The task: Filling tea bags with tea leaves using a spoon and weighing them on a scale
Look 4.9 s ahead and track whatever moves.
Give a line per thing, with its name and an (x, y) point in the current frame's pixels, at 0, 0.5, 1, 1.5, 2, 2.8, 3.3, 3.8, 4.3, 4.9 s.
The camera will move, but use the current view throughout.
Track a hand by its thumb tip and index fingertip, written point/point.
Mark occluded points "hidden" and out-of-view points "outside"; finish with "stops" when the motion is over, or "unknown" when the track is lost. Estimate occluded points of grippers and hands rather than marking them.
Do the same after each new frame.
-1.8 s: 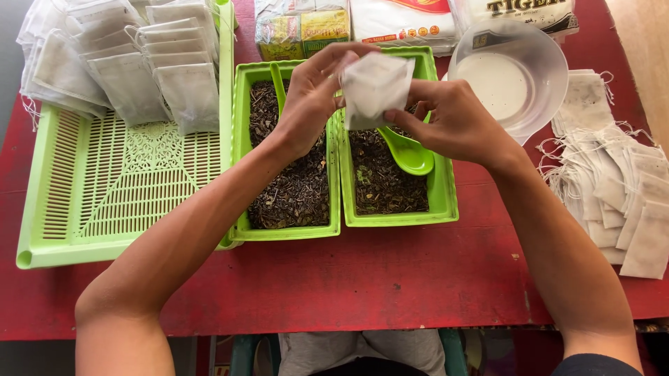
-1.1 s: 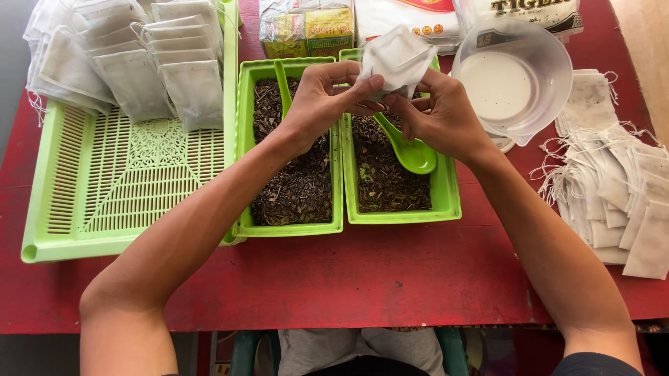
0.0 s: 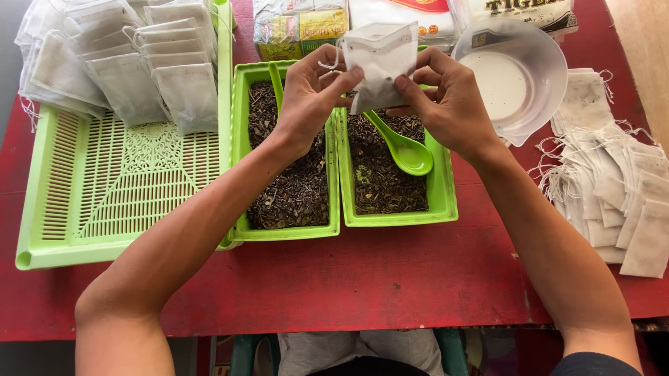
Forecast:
white drawstring tea bag with tea leaves: (379, 69) (381, 68) (382, 65) (379, 74) (378, 68) (375, 77) (385, 73) (377, 75) (390, 79) (395, 80)
left hand: (362, 74)/(353, 69) (365, 72)/(367, 66) (373, 85)/(370, 57) (373, 85)/(374, 77) (369, 86)/(370, 66) (363, 74)/(371, 81) (370, 87)/(372, 84) (363, 76)/(371, 76) (376, 95)/(384, 86) (377, 94)/(376, 92)
right hand: (394, 83)/(404, 81) (393, 82)/(403, 81) (397, 79)/(407, 80) (393, 83)/(404, 81) (392, 85)/(406, 84) (394, 78)/(388, 79) (386, 97)/(384, 66) (394, 80)/(402, 79) (406, 67)/(401, 71) (394, 82)/(389, 75)

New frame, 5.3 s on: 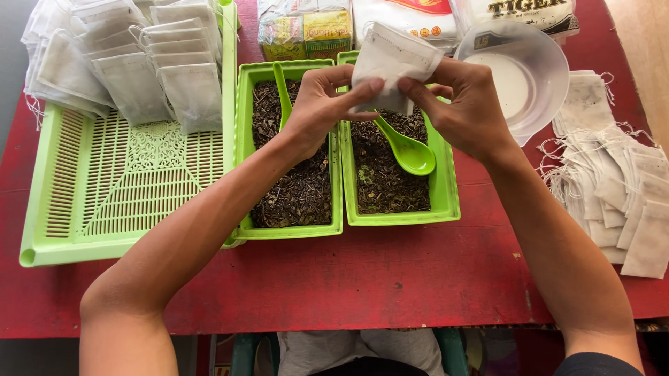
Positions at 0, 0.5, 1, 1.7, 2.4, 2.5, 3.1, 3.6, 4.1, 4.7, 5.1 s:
white drawstring tea bag with tea leaves: (392, 68) (385, 74) (396, 61) (387, 94) (391, 99) (392, 105) (401, 97) (411, 114) (403, 90) (506, 50) (525, 61)
left hand: (376, 89)/(383, 84) (381, 99)/(387, 80) (387, 99)/(389, 86) (388, 103)/(387, 111) (391, 110)/(391, 113) (390, 111)/(393, 112) (393, 120)/(381, 128) (408, 132)/(396, 141) (397, 112)/(388, 119) (468, 59)/(460, 54) (480, 70)/(481, 66)
right hand: (400, 86)/(395, 67) (398, 88)/(397, 90) (409, 78)/(418, 82) (380, 117)/(385, 116) (384, 116)/(373, 87) (389, 113)/(376, 80) (410, 90)/(404, 59) (397, 96)/(403, 78) (409, 100)/(408, 92) (522, 27)/(543, 25) (535, 54)/(547, 57)

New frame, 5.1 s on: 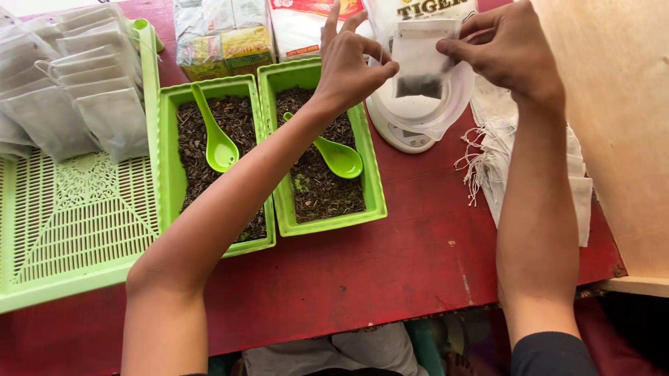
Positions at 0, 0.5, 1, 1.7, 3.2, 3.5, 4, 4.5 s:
left hand: (393, 69)/(393, 66) (389, 67)/(386, 37) (383, 56)/(386, 33) (390, 62)/(391, 40) (385, 47)/(385, 38) (388, 53)/(386, 37) (386, 51)/(389, 35) (396, 58)/(397, 56)
right hand: (434, 51)/(444, 53) (462, 40)/(473, 26) (470, 57)/(463, 46) (466, 59)/(459, 45) (464, 61)/(451, 47) (468, 53)/(454, 38) (455, 52)/(455, 29) (430, 51)/(439, 50)

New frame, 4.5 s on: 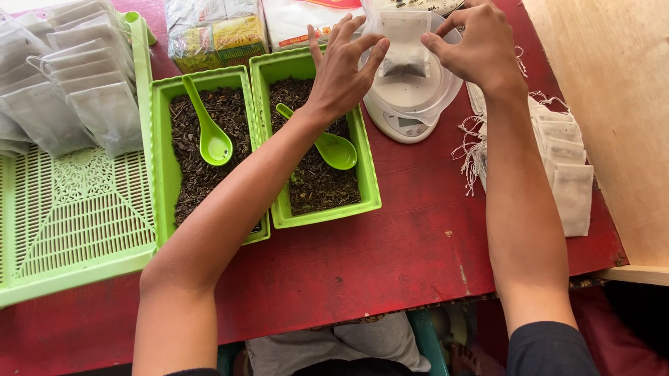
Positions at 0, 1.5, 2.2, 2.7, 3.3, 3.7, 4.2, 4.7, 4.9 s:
white drawstring tea bag with tea leaves: (403, 44) (415, 53) (414, 59) (406, 53) (405, 52) (404, 50) stops
left hand: (387, 46)/(389, 45) (403, 53)/(398, 52) (402, 52)/(403, 46) (397, 49)/(398, 46) (396, 47)/(398, 40) (395, 49)/(397, 40) (394, 45)/(390, 46) stops
right hand: (423, 39)/(433, 38) (445, 38)/(455, 34) (469, 49)/(445, 16) (469, 52)/(445, 11) (474, 43)/(450, 19) (457, 39)/(447, 19) (461, 42)/(445, 20) stops

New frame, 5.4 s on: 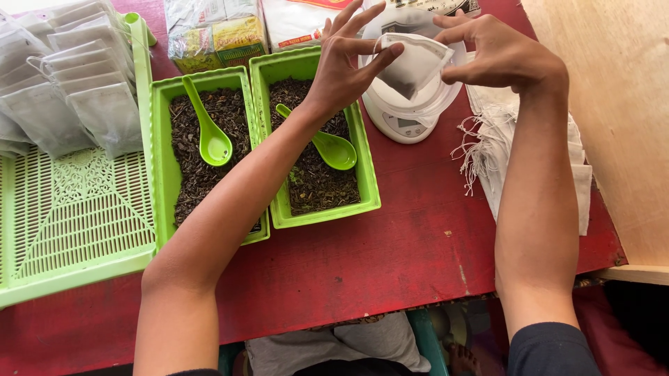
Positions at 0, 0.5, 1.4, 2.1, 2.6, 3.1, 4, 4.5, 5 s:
left hand: (401, 50)/(398, 62) (401, 46)/(399, 21) (406, 59)/(406, 74) (403, 61)/(407, 45) (404, 63)/(406, 53) (401, 57)/(398, 57) stops
right hand: (448, 77)/(419, 57) (432, 57)/(424, 50) (412, 72)/(406, 63) (443, 111)/(427, 6) (424, 135)/(452, 24) (423, 110)/(482, 11) (413, 130)/(483, 23) stops

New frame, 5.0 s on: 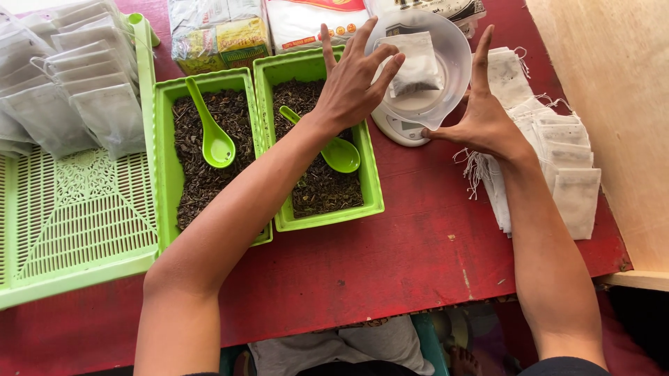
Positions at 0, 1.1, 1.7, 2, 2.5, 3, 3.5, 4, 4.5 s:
white drawstring tea bag with tea leaves: (410, 64) (410, 64) (410, 64) (410, 64) (410, 64) (403, 65) (415, 42) (439, 56) (420, 55)
left hand: (404, 61)/(403, 59) (397, 67)/(392, 65) (412, 78)/(407, 78) (405, 70)/(398, 77) (400, 75)/(392, 80) (399, 54)/(370, 1) (394, 54)/(396, 33) (403, 66)/(398, 51) (396, 60)/(394, 54)
right hand: (415, 130)/(491, 27) (459, 75)/(457, 65) (447, 73)/(434, 62) (452, 68)/(445, 58) (418, 53)/(430, 46) (414, 46)/(423, 37) (436, 20)/(444, 16) (440, 64)/(444, 37) (419, 70)/(426, 40)

